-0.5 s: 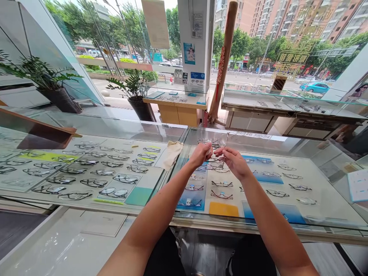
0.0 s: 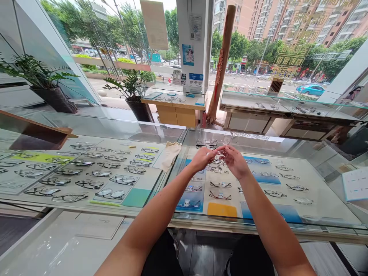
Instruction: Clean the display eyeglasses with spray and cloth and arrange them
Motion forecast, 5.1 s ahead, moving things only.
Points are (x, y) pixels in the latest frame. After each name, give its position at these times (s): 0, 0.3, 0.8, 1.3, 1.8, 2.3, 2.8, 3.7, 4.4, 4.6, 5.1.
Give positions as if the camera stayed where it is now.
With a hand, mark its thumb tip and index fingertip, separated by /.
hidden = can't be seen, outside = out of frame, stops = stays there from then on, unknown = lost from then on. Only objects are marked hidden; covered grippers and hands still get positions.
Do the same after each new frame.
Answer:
small white spray bottle: (214, 156) (214, 157) (215, 156) (187, 136) (189, 138) stops
beige cleaning cloth: (170, 155) (170, 155) (170, 155) (170, 155) (170, 155) (172, 149) (180, 150) (208, 154) (208, 154) (209, 154) (218, 163)
left hand: (217, 150)/(208, 162) (217, 151)/(207, 162) (217, 150)/(208, 162) (190, 140)/(190, 137) (190, 143)/(189, 140) (180, 149)/(174, 144) unknown

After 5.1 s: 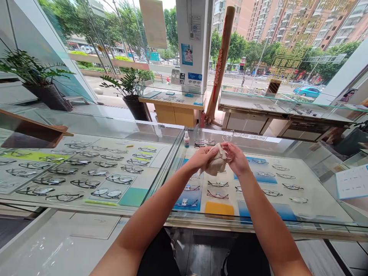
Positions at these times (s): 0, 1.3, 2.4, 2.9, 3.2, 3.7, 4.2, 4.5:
left hand: (220, 149)/(221, 157) (224, 151)/(227, 148) (226, 154)/(227, 150) (222, 150)/(224, 155) (226, 155)/(226, 153) (218, 145)/(219, 156) (210, 138)/(215, 147) (213, 140)/(218, 150)
right hand: (228, 144)/(222, 146) (223, 148)/(218, 149) (224, 148)/(222, 148) (223, 147)/(221, 148) (224, 147)/(226, 150) (227, 145)/(227, 148) (221, 151)/(221, 152) (218, 154)/(219, 154)

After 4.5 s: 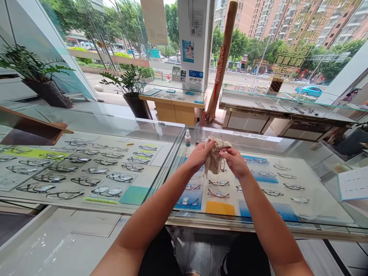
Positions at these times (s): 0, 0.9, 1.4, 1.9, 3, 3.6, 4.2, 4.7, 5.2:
thin metal-framed eyeglasses: (221, 152) (220, 151) (220, 152) (216, 152) (220, 150) (221, 150) (227, 147) (225, 150) (222, 150)
beige cleaning cloth: (214, 156) (214, 155) (214, 156) (215, 157) (213, 156) (214, 157) (217, 164) (218, 164) (212, 151)
left hand: (215, 140)/(220, 149) (221, 148)/(219, 147) (216, 143)/(217, 147) (217, 142)/(217, 148) (219, 149)/(219, 145) (213, 138)/(216, 145) (226, 152)/(224, 160) (224, 148)/(226, 154) (208, 134)/(214, 143)
right hand: (220, 153)/(220, 153) (218, 153)/(216, 153) (220, 152)/(218, 154) (214, 157)/(213, 155) (219, 153)/(217, 154) (225, 149)/(223, 152) (229, 145)/(227, 148) (226, 146)/(225, 149) (225, 149)/(223, 154)

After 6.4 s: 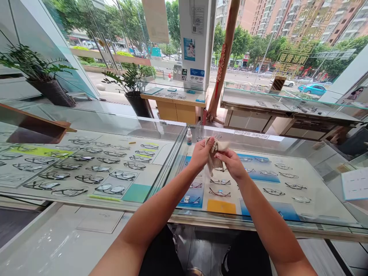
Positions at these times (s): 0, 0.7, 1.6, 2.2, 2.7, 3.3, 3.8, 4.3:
thin metal-framed eyeglasses: (216, 152) (219, 147) (227, 151) (223, 155) (222, 154) (220, 138) (237, 93) (231, 98)
beige cleaning cloth: (215, 154) (214, 151) (163, 138) (167, 150) stops
left hand: (215, 137)/(214, 149) (207, 131)/(211, 142) (173, 125)/(164, 125) (217, 149)/(215, 128) (225, 158)/(224, 141) (217, 138)/(205, 127) (229, 98)/(208, 74) (224, 101)/(208, 84)
right hand: (217, 154)/(216, 154) (221, 151)/(220, 154) (232, 143)/(230, 147) (229, 149)/(228, 154) (232, 154)/(232, 161) (235, 146)/(236, 134) (247, 103)/(271, 85) (240, 106)/(256, 91)

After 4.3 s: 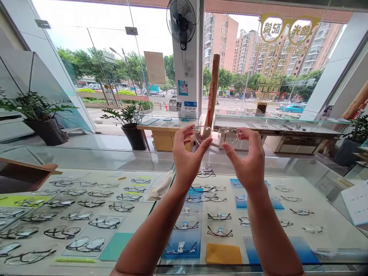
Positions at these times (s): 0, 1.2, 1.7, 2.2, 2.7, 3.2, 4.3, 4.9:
right hand: (224, 143)/(236, 130) (256, 155)/(257, 140) unknown

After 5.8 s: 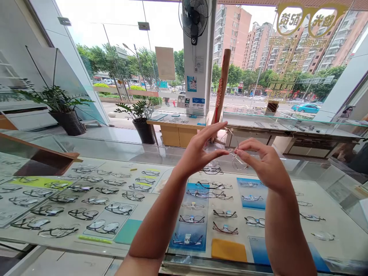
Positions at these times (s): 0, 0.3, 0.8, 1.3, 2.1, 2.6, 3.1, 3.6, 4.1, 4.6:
thin metal-framed eyeglasses: (230, 146) (233, 148) (229, 147) (233, 141) (229, 141) (231, 139) (223, 134) (220, 152) (214, 169) (214, 173)
left hand: (230, 155)/(231, 124) (229, 152)/(226, 122) (226, 150)/(223, 126) (220, 137)/(221, 137) (213, 130)/(230, 133) (229, 142)/(227, 144) (227, 143)/(225, 148) (218, 152)/(217, 156) (211, 175)/(213, 174) (211, 178)/(212, 177)
right hand: (237, 151)/(236, 155) (234, 149)/(234, 153) (228, 148)/(228, 151) (236, 140)/(235, 141) (231, 141)/(230, 143) (231, 140)/(229, 141) (226, 143)/(223, 143) (234, 146)/(233, 145) (236, 147)/(234, 148) (231, 146)/(232, 151)

